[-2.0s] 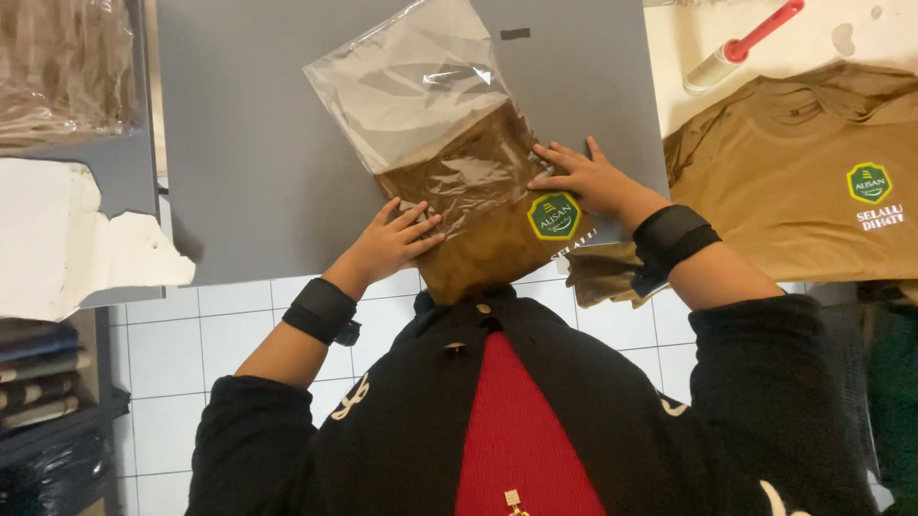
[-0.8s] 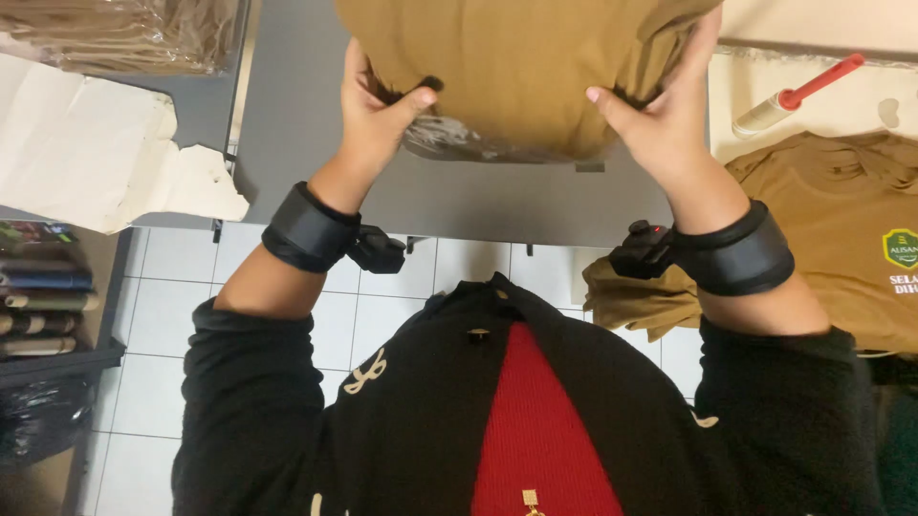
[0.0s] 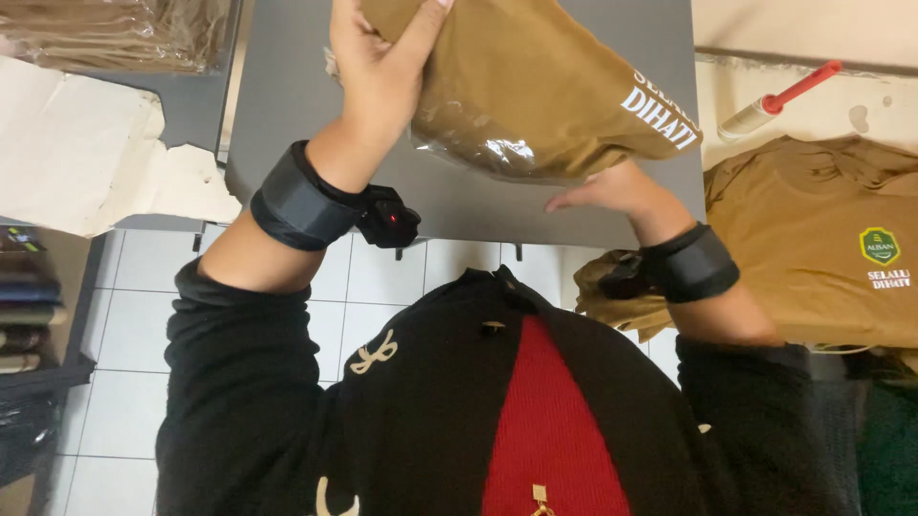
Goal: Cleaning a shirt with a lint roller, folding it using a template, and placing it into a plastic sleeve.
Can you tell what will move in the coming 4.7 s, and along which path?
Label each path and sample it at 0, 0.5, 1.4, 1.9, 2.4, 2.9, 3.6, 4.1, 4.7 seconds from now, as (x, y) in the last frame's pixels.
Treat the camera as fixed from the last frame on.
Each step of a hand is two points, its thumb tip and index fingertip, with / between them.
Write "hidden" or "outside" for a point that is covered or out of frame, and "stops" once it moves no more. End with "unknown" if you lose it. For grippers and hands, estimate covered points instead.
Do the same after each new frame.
folded brown T-shirt: (538, 86) (512, 81) (525, 83) (520, 99) (499, 119) (541, 83) (497, 154) (502, 170) (511, 163)
clear plastic sleeve: (516, 122) (498, 116) (509, 102) (514, 105) (503, 102) (544, 80) (510, 157) (518, 173) (525, 165)
left hand: (438, 2)/outside (426, 134)/outside (401, 56)/(382, 21) (384, 47)/(378, 28) (375, 14)/(370, 49) (474, 118)/(467, 102) (386, 188)/(403, 163) (411, 225)/(420, 206) (442, 241)/(433, 212)
right hand: (554, 209)/(556, 123) (576, 104)/(572, 94) (601, 105)/(621, 67) (602, 116)/(635, 70) (632, 66)/(605, 66) unknown

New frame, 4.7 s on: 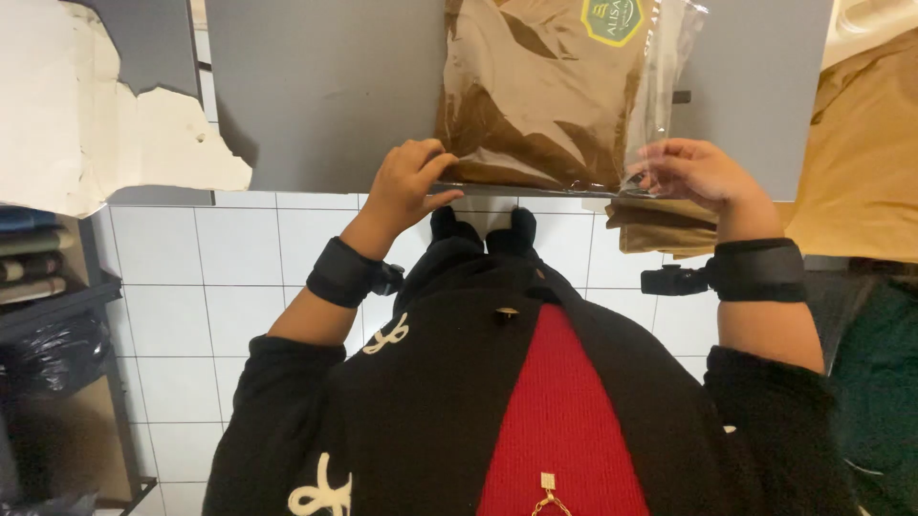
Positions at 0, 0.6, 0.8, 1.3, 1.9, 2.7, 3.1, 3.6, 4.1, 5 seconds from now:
folded brown T-shirt: (542, 86) (526, 89) (514, 124) (509, 117) (505, 119) (503, 96) (496, 85) (506, 76) (492, 100) (499, 119)
clear plastic sleeve: (559, 89) (543, 91) (530, 123) (534, 116) (527, 116) (526, 97) (513, 86) (518, 78) (512, 99) (514, 113)
left hand: (455, 189)/(444, 155) (435, 180)/(436, 182) (443, 227)/(438, 213) (400, 40)/(408, 19) (422, 50)/(424, 31) (433, 18)/outside (432, 1)/outside (451, 162)/(442, 78) (450, 188)/(430, 111) (587, 11)/outside
right hand: (658, 161)/(641, 159) (603, 187)/(614, 173) (621, 198)/(619, 184) (632, 91)/(617, 83) (606, 64)/(611, 57) (597, 88)/(622, 48) (572, 120)/(570, 46) (568, 169)/(579, 49) (610, 136)/(620, 77) (574, 198)/(553, 205)

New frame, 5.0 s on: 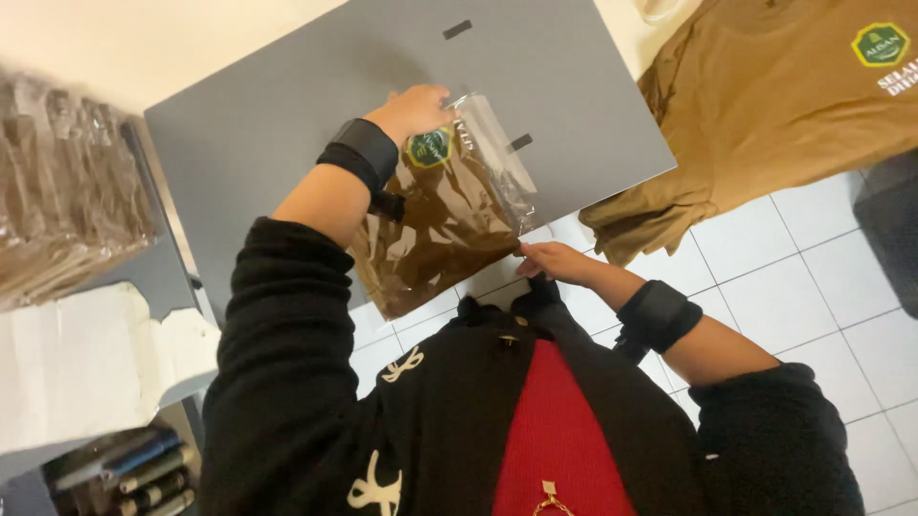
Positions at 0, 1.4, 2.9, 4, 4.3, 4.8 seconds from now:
folded brown T-shirt: (435, 218) (326, 105) (298, 97) (404, 184) (416, 176) (430, 164)
clear plastic sleeve: (443, 208) (327, 96) (301, 95) (409, 191) (417, 178) (430, 164)
left hand: (455, 116)/(444, 96) (203, 101)/(208, 103) (152, 120)/(164, 131) (385, 308)/(377, 306) (377, 275)/(384, 277) (387, 248)/(378, 249)
right hand: (525, 245)/(517, 257) outside outside (531, 230)/(526, 227) (536, 205)/(540, 217) (535, 177)/(554, 172)

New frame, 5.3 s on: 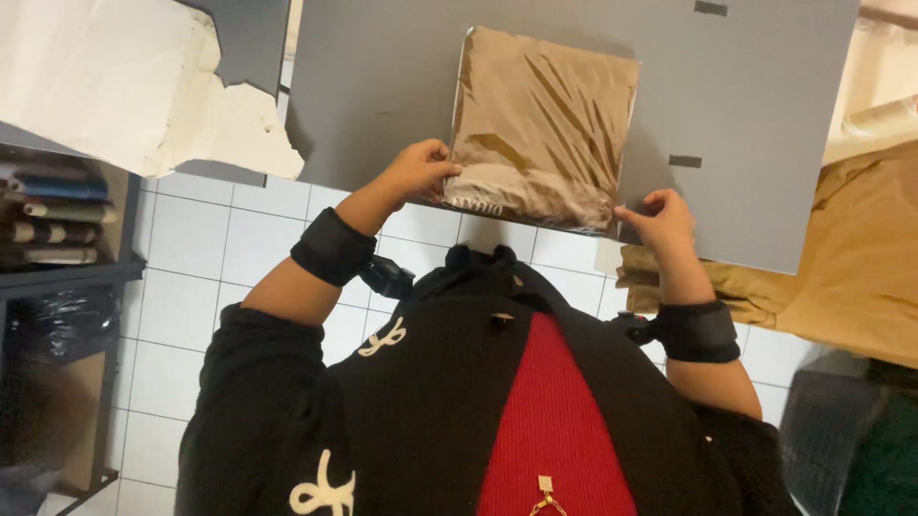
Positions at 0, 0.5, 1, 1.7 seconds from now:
folded brown T-shirt: (542, 129) (528, 108) (523, 37) outside
clear plastic sleeve: (542, 129) (528, 108) (522, 33) outside
left hand: (458, 166)/(450, 164) (479, 144)/(470, 141) (313, 106)/(316, 105) (226, 128)/(223, 131)
right hand: (622, 210)/(652, 204) (517, 221)/(535, 183) (583, 62)/(587, 16) outside

